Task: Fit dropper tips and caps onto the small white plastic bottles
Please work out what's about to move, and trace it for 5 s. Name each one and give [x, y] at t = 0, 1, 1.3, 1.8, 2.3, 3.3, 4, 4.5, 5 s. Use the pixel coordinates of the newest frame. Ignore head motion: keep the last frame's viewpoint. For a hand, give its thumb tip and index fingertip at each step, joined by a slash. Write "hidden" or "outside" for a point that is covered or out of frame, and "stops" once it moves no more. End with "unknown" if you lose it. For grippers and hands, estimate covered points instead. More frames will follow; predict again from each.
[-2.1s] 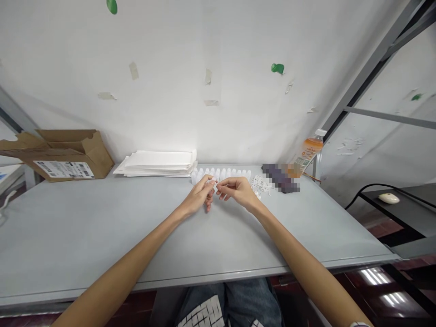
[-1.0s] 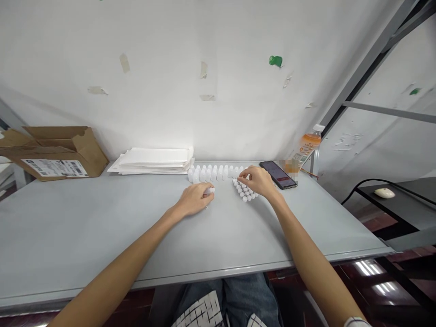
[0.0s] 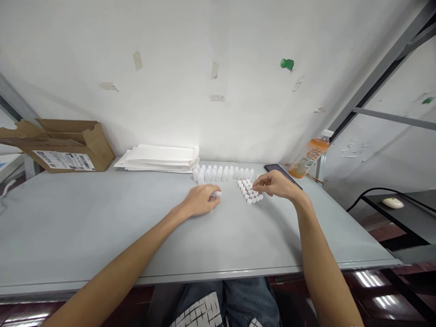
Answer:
small white bottle cap: [249, 202] [246, 199] [246, 200] [242, 202] [226, 197] [222, 189] stops
right hand: [254, 188]/[253, 191] [250, 197]/[250, 200] [249, 198]/[248, 201] [244, 199]/[243, 202] [230, 202]/[229, 204] [223, 191]/[221, 190] [222, 186]/[226, 198] [222, 191]/[222, 193] [222, 190]/[222, 194]

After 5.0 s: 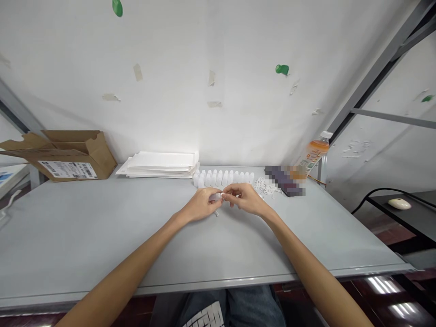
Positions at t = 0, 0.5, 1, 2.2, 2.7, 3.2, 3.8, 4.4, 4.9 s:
left hand: [222, 198]/[227, 200] [222, 199]/[226, 202] [223, 199]/[228, 202] [222, 199]/[228, 199] [225, 197]/[231, 200] [225, 197]/[231, 199] [223, 194]/[224, 199] [224, 195]/[225, 200] [222, 186]/[228, 198]

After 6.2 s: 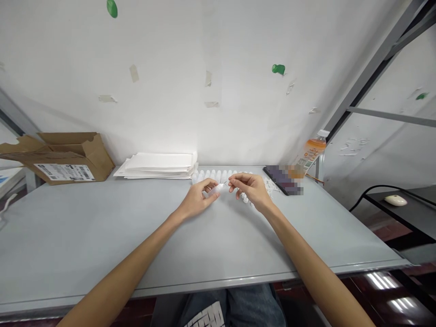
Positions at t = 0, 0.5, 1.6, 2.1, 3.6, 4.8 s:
right hand: [230, 180]/[229, 183] [229, 181]/[227, 184] [228, 183]/[227, 186] [227, 184]/[226, 187] [223, 188]/[223, 194] [225, 187]/[225, 193]

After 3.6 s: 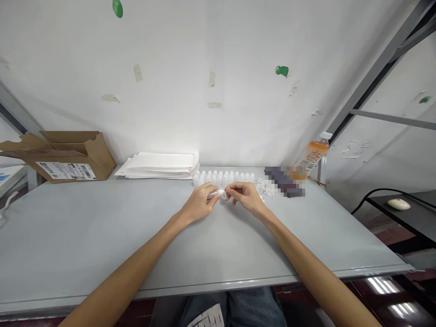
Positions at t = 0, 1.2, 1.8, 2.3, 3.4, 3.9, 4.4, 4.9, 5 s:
small white plastic bottle: [215, 193] [216, 192] [199, 175] [178, 177] hidden [180, 180] stops
small white bottle cap: [222, 193] [222, 191] [205, 172] [179, 172] hidden [180, 174] stops
small white plastic bottle: [196, 182] [196, 182] [196, 182] [196, 182] [195, 181] [199, 186] [208, 190] [215, 195] [215, 195]
left hand: [220, 194]/[222, 194] [221, 193]/[222, 194] [206, 176]/[206, 170] [183, 176]/[181, 174] [198, 177]/[196, 175] [204, 185]/[204, 184] [213, 193]/[213, 191] [216, 201]/[220, 192] [217, 201]/[221, 192]
right hand: [225, 189]/[225, 195] [227, 188]/[226, 193] [238, 175]/[236, 181] [241, 173]/[238, 183] [238, 176]/[237, 187] [240, 175]/[238, 186] [267, 166]/[266, 173] [267, 186]/[267, 187] [268, 186]/[267, 187]

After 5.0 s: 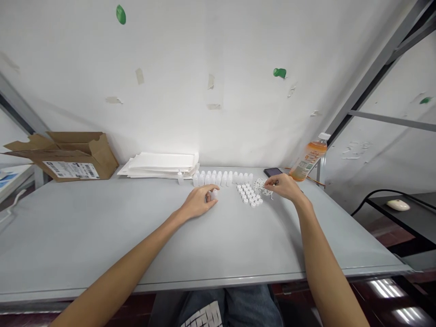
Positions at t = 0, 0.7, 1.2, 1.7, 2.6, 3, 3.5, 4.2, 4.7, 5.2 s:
small white dropper tip: hidden [269, 190] [267, 179] [233, 187] [225, 190] [223, 193] [223, 193] [225, 190] [223, 191] [223, 194]
left hand: [216, 200]/[220, 192] [216, 201]/[218, 194] [217, 200]/[218, 194] [218, 195]/[220, 191] [222, 197]/[227, 191] [222, 198]/[226, 197] [222, 198]/[228, 193] [223, 192]/[227, 186] [218, 187]/[223, 192] [217, 188]/[220, 194]
right hand: [266, 186]/[266, 187] [270, 191]/[269, 192] [266, 179]/[269, 182] [234, 187]/[234, 190] [225, 191]/[223, 195] [223, 194]/[224, 196] [223, 194]/[225, 197] [227, 189]/[225, 195] [225, 194]/[222, 198] [224, 198]/[224, 199]

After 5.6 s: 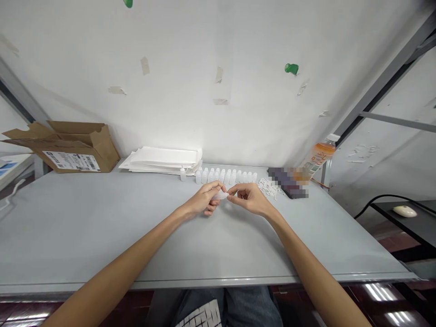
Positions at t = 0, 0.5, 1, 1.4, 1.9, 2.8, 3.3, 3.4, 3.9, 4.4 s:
left hand: [222, 186]/[224, 193] [224, 188]/[225, 195] [228, 189]/[227, 192] [227, 191]/[228, 192] [226, 192]/[229, 191] [229, 191]/[230, 187] [229, 191]/[232, 189] [229, 191]/[231, 190] [229, 191]/[231, 195] [228, 192]/[230, 194]

